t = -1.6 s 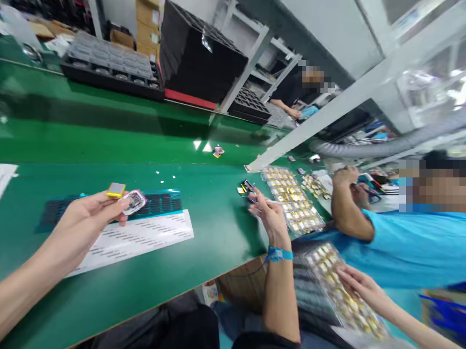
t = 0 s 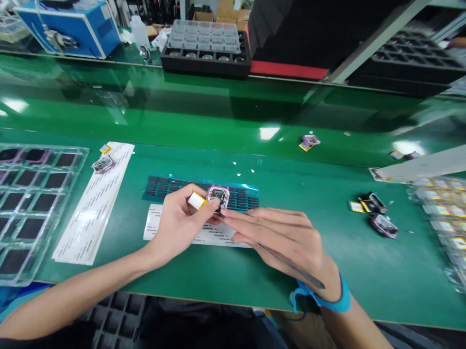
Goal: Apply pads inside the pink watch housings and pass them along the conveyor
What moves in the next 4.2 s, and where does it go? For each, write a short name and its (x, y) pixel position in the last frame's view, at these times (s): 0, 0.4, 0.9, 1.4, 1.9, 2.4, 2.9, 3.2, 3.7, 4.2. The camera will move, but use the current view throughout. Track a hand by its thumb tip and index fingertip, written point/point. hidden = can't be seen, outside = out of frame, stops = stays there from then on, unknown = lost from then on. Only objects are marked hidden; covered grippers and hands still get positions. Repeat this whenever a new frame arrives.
pink watch housing with battery: (218, 198) (215, 197) (188, 153) (162, 112) stops
pink watch housing with battery: (103, 165) (103, 165) (103, 165) (103, 165) (94, 163) (103, 161) (204, 189) (249, 209) (249, 214) (235, 225)
metal tweezers: (280, 257) (281, 256) (291, 171) (291, 170) (292, 171) (292, 171) (300, 170) (288, 191) (279, 215) (270, 241)
left hand: (225, 201)/(211, 204) (227, 199)/(214, 200) (193, 156)/(188, 152) (106, 160)/(107, 161) (100, 169)/(101, 159) (105, 168)/(103, 156) (197, 192)/(202, 174) (240, 210)/(249, 194) (241, 212)/(250, 207) (244, 223)/(241, 219)
right hand: (237, 232)/(225, 223) (240, 233)/(227, 224) (272, 164)/(260, 168) (269, 164)/(260, 170) (270, 165)/(260, 172) (272, 166)/(259, 172) (296, 160)/(270, 170) (278, 191)/(259, 199) (235, 221)/(236, 223) (241, 222)/(236, 222)

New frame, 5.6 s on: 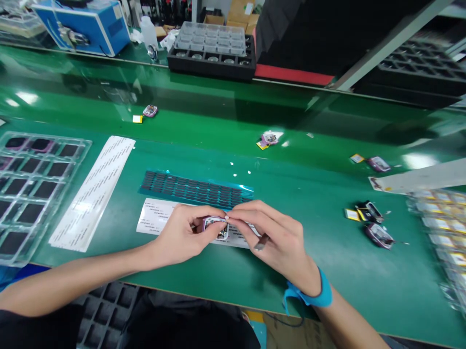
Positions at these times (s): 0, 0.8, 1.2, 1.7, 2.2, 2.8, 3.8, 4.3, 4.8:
pink watch housing with battery: (216, 227) (212, 230) (212, 230) (210, 223) (213, 223) (212, 222) (220, 234) (220, 229) (241, 260)
metal tweezers: (258, 240) (253, 265) (251, 265) (254, 226) (241, 259) (242, 245) (306, 243) (302, 247) (298, 241)
left hand: (224, 223)/(228, 226) (220, 228)/(229, 233) (220, 227)/(230, 230) (218, 223)/(220, 214) (220, 224)/(214, 218) (214, 220)/(210, 223) (222, 231)/(226, 233) (223, 230)/(226, 230) (238, 254)/(245, 256)
right hand: (236, 221)/(223, 218) (237, 231)/(222, 221) (243, 234)/(222, 216) (247, 203)/(233, 190) (241, 227)/(220, 211) (228, 224)/(212, 212) (282, 228)/(273, 237) (279, 237)/(267, 242) (281, 228)/(264, 236)

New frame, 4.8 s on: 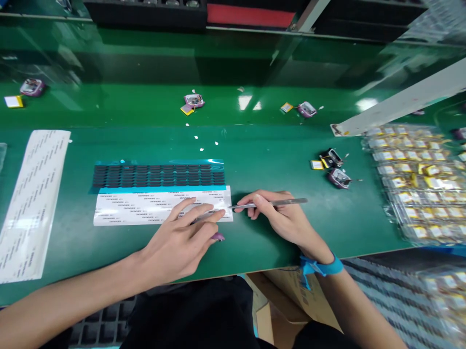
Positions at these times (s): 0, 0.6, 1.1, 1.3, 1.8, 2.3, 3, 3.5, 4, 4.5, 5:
pink watch housing with battery: (216, 237) (213, 233) (188, 222) (189, 227) (189, 224) (191, 223) (191, 225) (207, 210) (218, 196) (214, 201) (129, 141)
metal tweezers: (268, 204) (268, 202) (267, 199) (246, 203) (245, 204) (248, 206) (257, 219) (262, 162) (254, 163) (267, 162) (241, 204)
left hand: (212, 231)/(220, 231) (210, 229)/(219, 226) (202, 221)/(212, 205) (206, 236)/(215, 201) (205, 235)/(216, 204) (206, 238)/(215, 206) (202, 223)/(215, 206) (197, 205)/(210, 204) (207, 191)/(219, 190) (204, 196)/(222, 196) (150, 148)/(155, 153)
right hand: (250, 196)/(238, 207) (252, 195)/(237, 208) (241, 195)/(234, 206) (220, 200)/(215, 214) (218, 201)/(210, 216) (220, 203)/(212, 216) (228, 208)/(217, 216) (238, 163)/(230, 171) (237, 169)/(226, 170) (239, 159)/(228, 157) (207, 185)/(187, 175)

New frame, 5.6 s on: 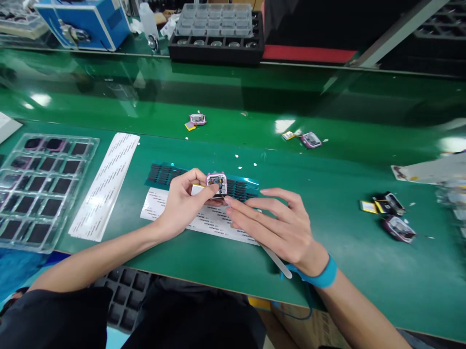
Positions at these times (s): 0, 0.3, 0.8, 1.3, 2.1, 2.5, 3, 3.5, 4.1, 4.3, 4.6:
pink watch housing with battery: (216, 184) (215, 185) (215, 183) (199, 156) (145, 123) stops
pink watch housing with battery: (197, 119) (197, 119) (197, 119) (197, 119) (202, 125) (233, 211) (219, 204) (220, 208) (223, 220) (221, 215) (222, 213)
metal tweezers: (267, 250) (266, 251) (271, 244) (269, 244) (260, 229) (257, 223) (250, 235) (259, 235) (257, 243) (267, 206) (250, 230)
left hand: (229, 186)/(210, 190) (226, 190)/(211, 194) (226, 189)/(221, 177) (201, 156)/(195, 143) (203, 128)/(198, 125) (232, 208)/(240, 202) (222, 207)/(227, 200) (224, 210)/(224, 208) (233, 220)/(239, 220) (229, 215)/(234, 211) (229, 213)/(225, 205)
right hand: (239, 217)/(226, 215) (236, 221)/(225, 218) (239, 216)/(227, 206) (239, 212)/(229, 205) (251, 220)/(233, 208) (239, 210)/(238, 209) (236, 212)/(229, 208) (240, 211)/(231, 207) (248, 215)/(231, 209) (268, 189)/(249, 174) (251, 204)/(233, 198)

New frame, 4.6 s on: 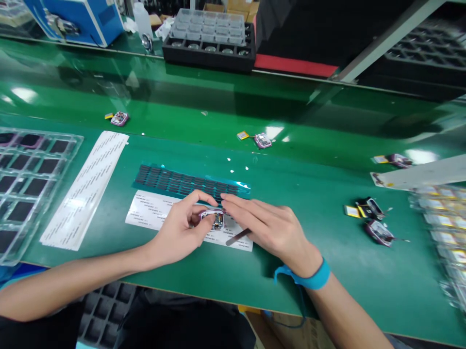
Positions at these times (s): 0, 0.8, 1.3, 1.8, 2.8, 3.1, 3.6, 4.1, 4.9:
pink watch housing with battery: (212, 219) (204, 216) (216, 224) (220, 230) (231, 235) (220, 221) (223, 223) (221, 223) (230, 219)
metal tweezers: (240, 236) (223, 248) (263, 215) (293, 248) (301, 214) (271, 203) (267, 204) (266, 206) (287, 195)
left hand: (220, 218)/(216, 209) (214, 216)/(207, 217) (223, 225)/(220, 222) (226, 230)/(230, 230) (229, 233)/(237, 231) (228, 232)/(238, 211) (229, 239)/(239, 210) (227, 233)/(239, 212) (223, 221)/(229, 220)
right hand: (242, 208)/(224, 202) (228, 223)/(210, 206) (243, 199)/(230, 210) (275, 241)/(267, 241) (276, 210)/(263, 214) (247, 202)/(240, 214) (238, 203)/(234, 219) (233, 207)/(230, 223) (262, 193)/(253, 201)

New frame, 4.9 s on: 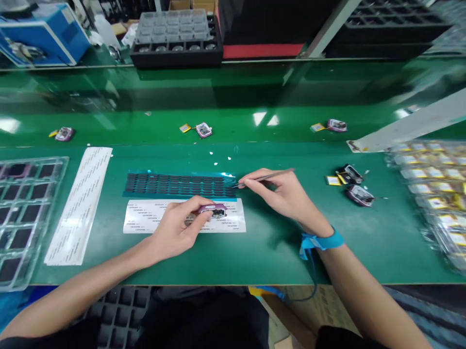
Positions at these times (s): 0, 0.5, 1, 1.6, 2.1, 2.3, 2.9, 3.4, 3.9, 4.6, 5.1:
pink watch housing with battery: (213, 209) (234, 206) (183, 175) (177, 178) (179, 183) (179, 182) (178, 183) (146, 132) (117, 131) stops
pink watch housing with battery: (203, 130) (203, 130) (203, 130) (203, 130) (203, 130) (203, 130) (203, 130) (203, 130) (176, 137) (205, 209) (198, 210)
metal tweezers: (265, 177) (264, 197) (253, 217) (235, 249) (234, 254) (230, 247) (241, 228) (251, 211) (250, 211) (236, 223) (233, 231)
left hand: (210, 213)/(216, 211) (222, 203)/(230, 203) (195, 179)/(193, 183) (198, 188)/(182, 196) (199, 192)/(184, 202) (200, 191)/(191, 191) (202, 190)/(191, 186) (156, 141)/(154, 134) (184, 141)/(181, 136) (215, 211)/(220, 196) (203, 211)/(212, 204)
right hand: (242, 181)/(237, 190) (246, 187)/(232, 184) (226, 201)/(209, 190) (219, 226)/(203, 216) (207, 226)/(198, 218) (209, 222)/(199, 213) (220, 213)/(206, 207) (230, 196)/(216, 185) (231, 199)/(214, 190) (222, 208)/(219, 210) (222, 213)/(211, 211)

